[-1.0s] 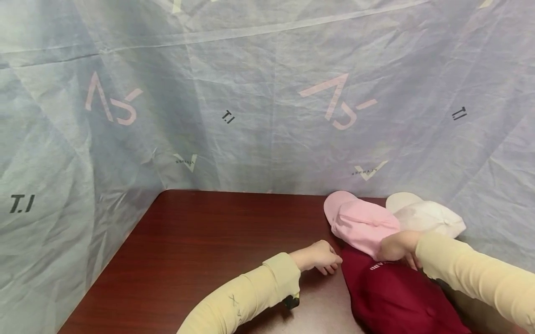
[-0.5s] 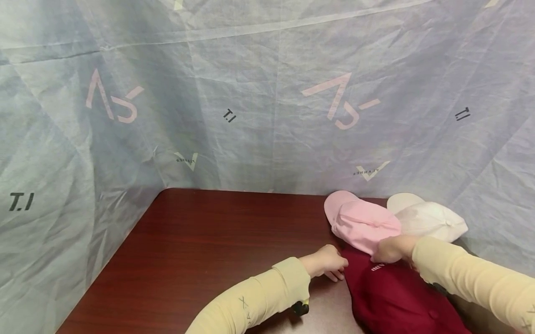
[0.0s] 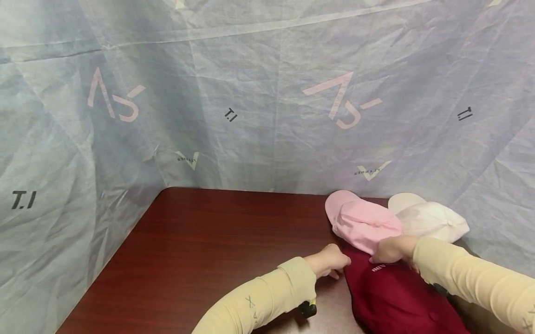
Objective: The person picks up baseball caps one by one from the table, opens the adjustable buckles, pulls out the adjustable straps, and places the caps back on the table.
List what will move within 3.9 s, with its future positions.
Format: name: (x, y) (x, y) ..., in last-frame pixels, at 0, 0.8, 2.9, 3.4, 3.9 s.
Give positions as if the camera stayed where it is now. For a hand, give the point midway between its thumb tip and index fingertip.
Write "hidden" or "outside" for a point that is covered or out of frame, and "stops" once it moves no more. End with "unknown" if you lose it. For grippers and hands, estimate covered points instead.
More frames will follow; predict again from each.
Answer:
maroon baseball cap: (399, 294) (397, 294) (354, 287) (332, 281) (316, 263)
left hand: (349, 263) (344, 261) (316, 250) (302, 241) (291, 223)

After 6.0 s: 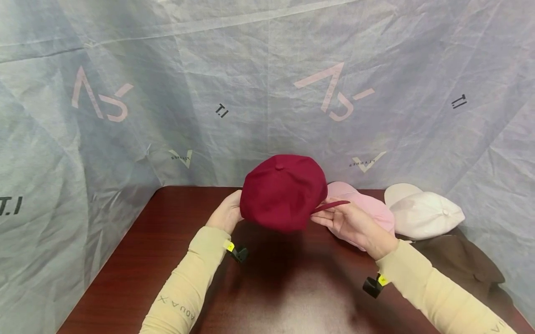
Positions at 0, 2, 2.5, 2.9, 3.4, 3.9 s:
maroon baseball cap: (283, 192) (278, 189) (278, 192) (288, 205) (300, 213) (300, 218)
right hand: (321, 202) (316, 171) (312, 170) (315, 175) (322, 180) (318, 183)

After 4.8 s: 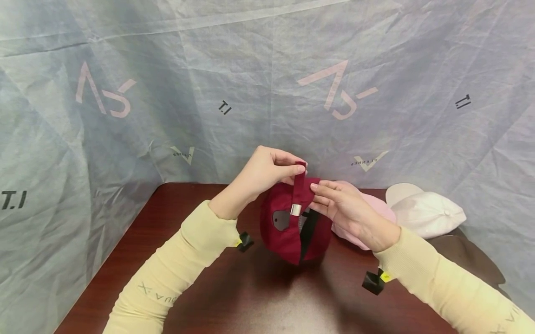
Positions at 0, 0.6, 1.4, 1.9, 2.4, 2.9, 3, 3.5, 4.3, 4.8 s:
maroon baseball cap: hidden (295, 223) (296, 227) (296, 218) (300, 206) (303, 196) (301, 194) (295, 187) stops

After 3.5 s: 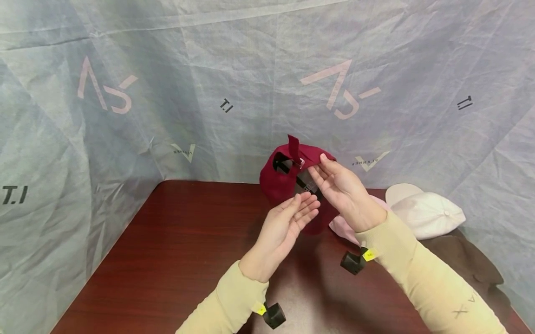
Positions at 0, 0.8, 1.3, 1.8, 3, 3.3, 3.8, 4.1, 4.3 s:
left hand: (306, 194) (289, 179) (290, 180) (295, 183) (291, 181) (290, 182) stops

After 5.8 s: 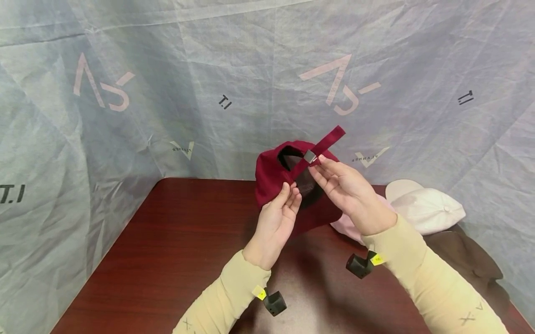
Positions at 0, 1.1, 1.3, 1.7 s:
maroon baseball cap: (298, 186) (308, 188) stops
left hand: (289, 183) (286, 195) (285, 197) (284, 202)
right hand: (321, 155) (336, 148) (339, 147) (340, 149)

